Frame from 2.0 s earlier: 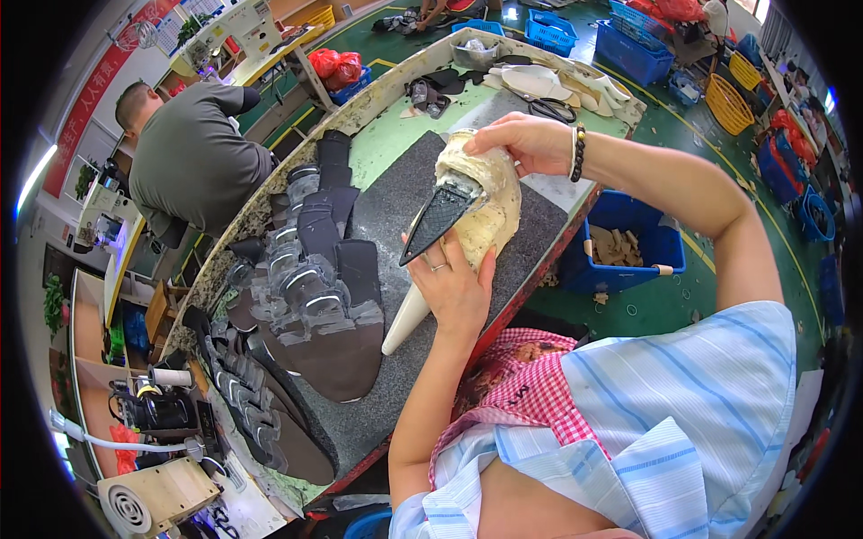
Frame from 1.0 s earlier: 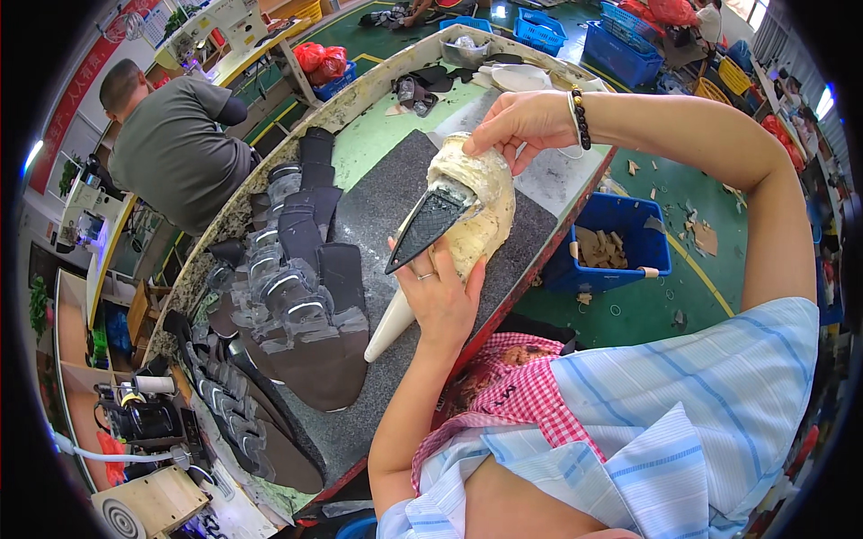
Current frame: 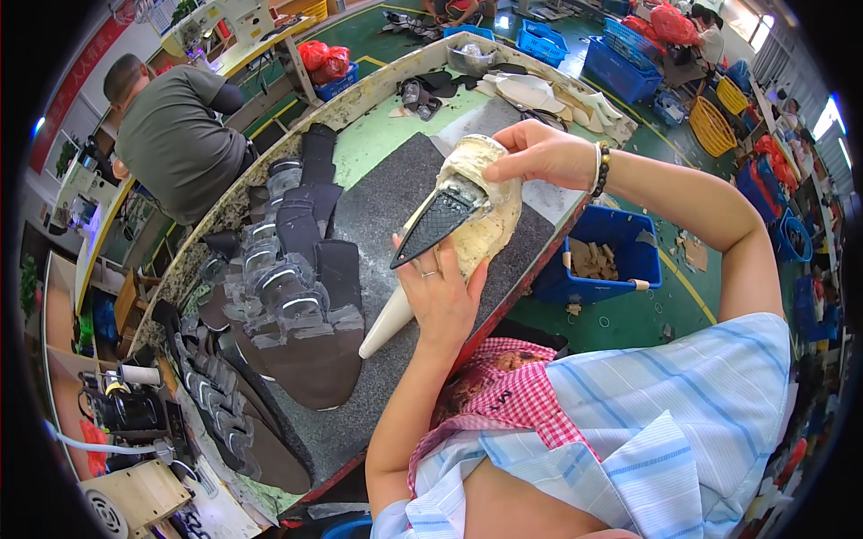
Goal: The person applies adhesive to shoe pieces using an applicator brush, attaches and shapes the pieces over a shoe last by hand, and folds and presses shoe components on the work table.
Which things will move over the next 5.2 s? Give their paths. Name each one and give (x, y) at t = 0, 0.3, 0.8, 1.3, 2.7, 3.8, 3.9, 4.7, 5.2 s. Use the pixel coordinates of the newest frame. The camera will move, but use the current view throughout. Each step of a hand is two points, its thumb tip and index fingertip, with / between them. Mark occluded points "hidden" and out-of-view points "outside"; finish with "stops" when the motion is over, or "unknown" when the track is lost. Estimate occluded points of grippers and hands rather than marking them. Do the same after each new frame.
glue-crusted yellowish pot with black applicator: (475, 205) (473, 206) (475, 210) (471, 206) (471, 205) (472, 206) (469, 211) (482, 239) (487, 237)
white cone-shaped cap: (387, 322) (389, 323) (390, 320) (392, 319) (400, 319) (401, 327) (398, 327) (381, 340) (397, 348)
left hand: (478, 264)/(440, 228) (481, 263)/(444, 228) (481, 260)/(443, 227) (483, 255)/(443, 223) (493, 260)/(451, 229) (496, 262)/(450, 230) (495, 266)/(450, 236) (483, 283)/(436, 233) (486, 287)/(446, 239)
right hand: (482, 171)/(472, 173) (464, 166)/(465, 170) (449, 161)/(461, 160) (434, 161)/(460, 153) (451, 165)/(464, 161) (443, 151)/(469, 160) (455, 151)/(473, 166) (543, 221)/(526, 211) (515, 200)/(506, 209)

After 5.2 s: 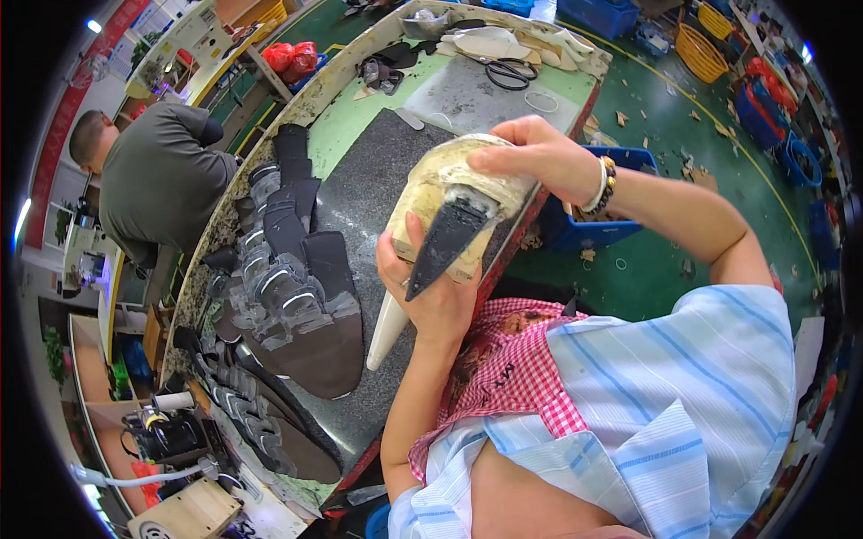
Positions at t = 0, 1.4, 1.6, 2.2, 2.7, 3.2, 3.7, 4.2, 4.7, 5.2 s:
glue-crusted yellowish pot with black applicator: (456, 202) (463, 205) (455, 204) (448, 201) (441, 199) (435, 198) (432, 200) (431, 199) (424, 197) (422, 194)
white cone-shaped cap: (387, 329) (390, 332) (394, 335) (384, 330) (383, 332) (379, 331) (371, 326) (367, 326) stops
left hand: (471, 252)/(412, 212) (474, 250)/(418, 218) (473, 247)/(417, 217) (468, 247)/(408, 213) (463, 246)/(404, 213) (459, 247)/(397, 211) (455, 248)/(392, 210) (454, 245)/(387, 205) (449, 243)/(380, 203) (447, 242)/(377, 202)
right hand: (471, 159)/(469, 170) (512, 168)/(494, 169) (488, 160)/(478, 163) (486, 160)/(476, 164) (475, 155)/(464, 159) (469, 148)/(461, 159) (478, 140)/(465, 155) (479, 156)/(459, 155) (467, 150)/(450, 152) (463, 150)/(449, 152)

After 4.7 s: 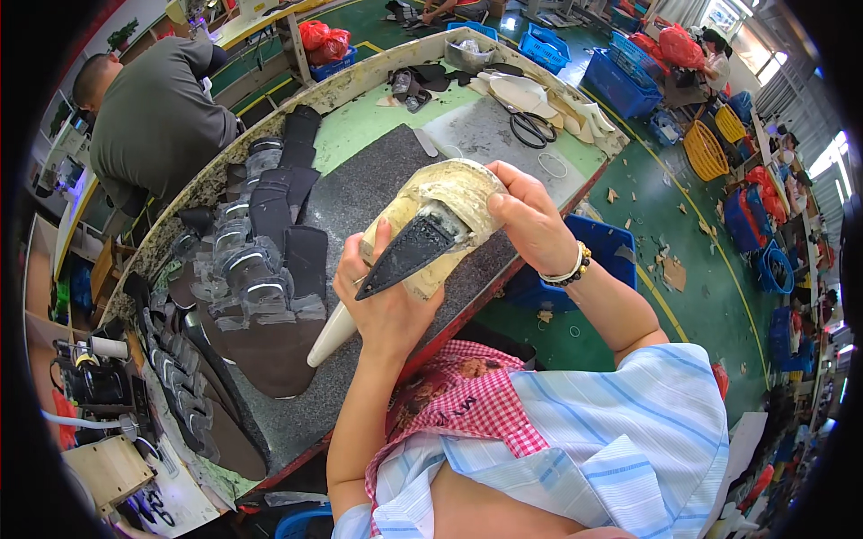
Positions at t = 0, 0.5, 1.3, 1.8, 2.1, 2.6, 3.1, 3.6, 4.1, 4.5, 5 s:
glue-crusted yellowish pot with black applicator: (430, 225) (428, 221) (430, 217) (427, 216) (419, 210) (403, 202) (408, 185) (405, 188) (403, 187) (409, 187) (414, 192)
white cone-shaped cap: (333, 334) (331, 331) (326, 323) (327, 323) (325, 325) (343, 336) (335, 323) (321, 311) (323, 314) (331, 317) (336, 321)
left hand: (435, 275)/(385, 218) (434, 273)/(382, 216) (429, 268)/(378, 211) (430, 268)/(378, 213) (425, 264)/(371, 207) (419, 255)/(376, 218) (418, 241)/(376, 201) (412, 234)/(370, 192) (415, 237)/(379, 198) (421, 237)/(385, 198) (426, 251)/(385, 203)
right hand: (489, 195)/(469, 191) (485, 193)/(467, 190) (486, 202)/(466, 186) (485, 193)/(463, 182) (474, 188)/(455, 173) (446, 179)/(434, 131) (463, 141)/(444, 122) (437, 125)/(420, 107) (431, 121)/(418, 110) (434, 120)/(431, 109) (430, 50)/(432, 44)

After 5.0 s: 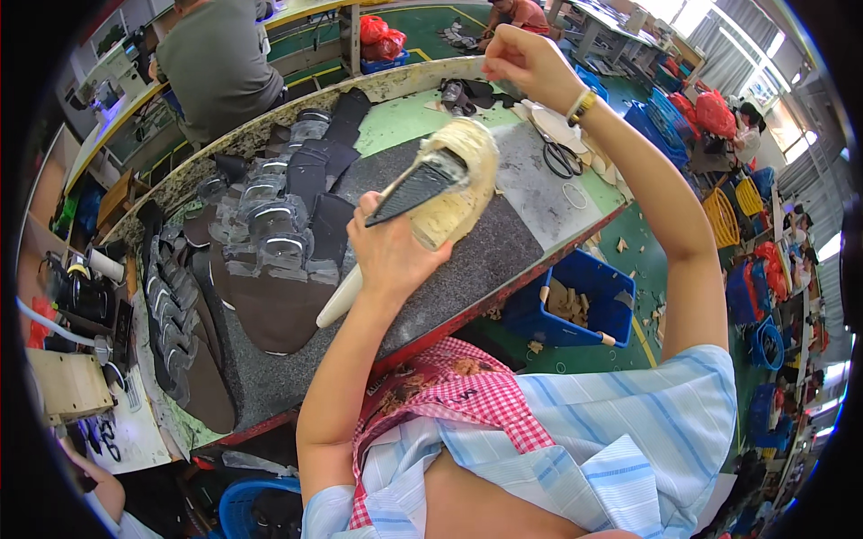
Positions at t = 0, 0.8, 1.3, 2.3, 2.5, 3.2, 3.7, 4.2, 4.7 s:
glue-crusted yellowish pot with black applicator: (448, 185) (495, 213) (490, 206) (449, 190) (452, 196) (420, 210) (417, 203) (415, 205) (424, 201)
white cone-shaped cap: (340, 296) (353, 286) (361, 260) (466, 308) (484, 301) (493, 196) (492, 179) (488, 179) (470, 185)
left hand: (445, 242)/(418, 189) (465, 259)/(465, 193) (470, 245)/(470, 183) (456, 256)/(406, 199) (418, 207)/(380, 151) (433, 184)/(383, 131) (415, 161)/(361, 125) (413, 161)/(363, 126) (409, 148)/(364, 120)
right hand: (488, 63)/(491, 59) (513, 196)/(512, 176) (523, 172)/(533, 160) (581, 246)/(579, 243) (558, 237)/(557, 238) (443, 224)/(444, 212) (425, 187)/(422, 202) (433, 198)/(434, 203) (516, 141)/(509, 155)

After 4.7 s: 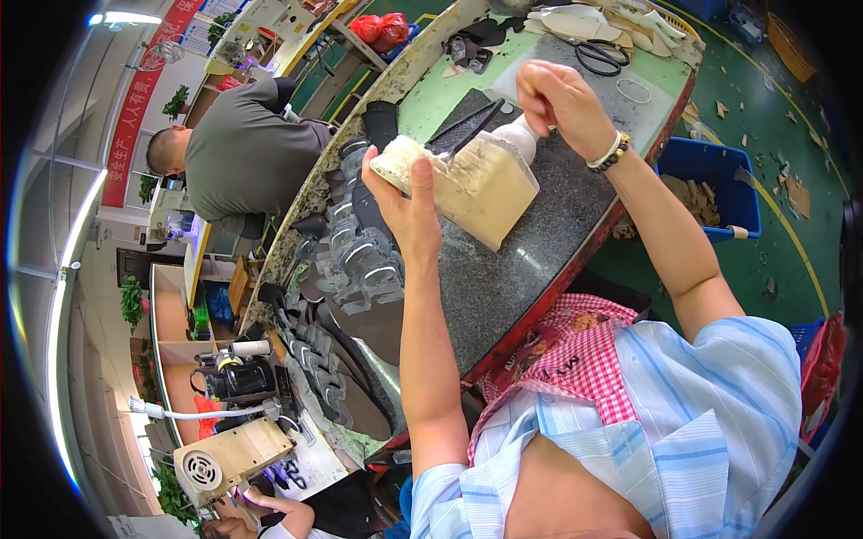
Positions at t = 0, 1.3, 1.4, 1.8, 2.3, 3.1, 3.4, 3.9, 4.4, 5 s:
glue-crusted yellowish pot with black applicator: (469, 186) (471, 200) (465, 204) (472, 209) (481, 194) (481, 194) (483, 198) (491, 196) (473, 159) (494, 6)
white cone-shaped cap: (516, 137) (536, 144) (553, 161) (559, 177) (631, 202) (616, 123) (541, 131) (497, 163) (474, 116) outside
left hand: (416, 157)/(372, 148) (432, 175)/(378, 149) (425, 182)/(373, 149) (442, 209)/(382, 153) (515, 239)/(388, 195) (379, 249)/(406, 237) (382, 163)/(368, 137) (408, 152)/(393, 120) (354, 157)/(327, 131) (451, 246)/(446, 229)
right hand: (514, 82)/(517, 101) (489, 49)/(499, 48) (533, 47)/(546, 49) (574, 188)/(549, 153) (629, 241)/(605, 169) (642, 182)/(601, 137) (562, 167)/(530, 130) (516, 184)/(495, 139) (494, 127)/(474, 92) outside

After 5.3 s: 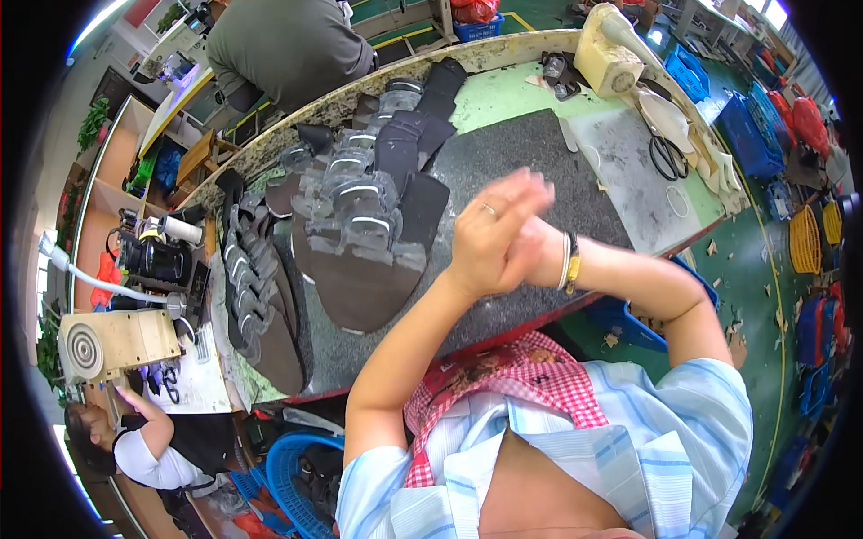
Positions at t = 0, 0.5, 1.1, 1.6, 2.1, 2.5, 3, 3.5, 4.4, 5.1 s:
fanned stack of brown and black shoe uppers: (367, 216) (367, 216) (352, 203) (335, 182) (333, 185) (335, 180) (352, 171) stops
left hand: (526, 239)/(526, 190) (599, 255)/(629, 239) (382, 243)/(357, 202) (350, 219)/(346, 179) (369, 226)/(356, 199) (366, 225)/(356, 202) (477, 261)/(466, 213) (469, 219)/(446, 180) (543, 267)/(536, 239) (570, 240)/(561, 233)
right hand: (500, 246)/(487, 232) (618, 298)/(616, 271) (463, 322)/(472, 250) (483, 345)/(479, 268) (484, 310)/(451, 247) (485, 268)/(455, 211) (545, 361)/(526, 344) (517, 159)/(526, 125) (653, 97)/(652, 98) (656, 113)/(659, 111)

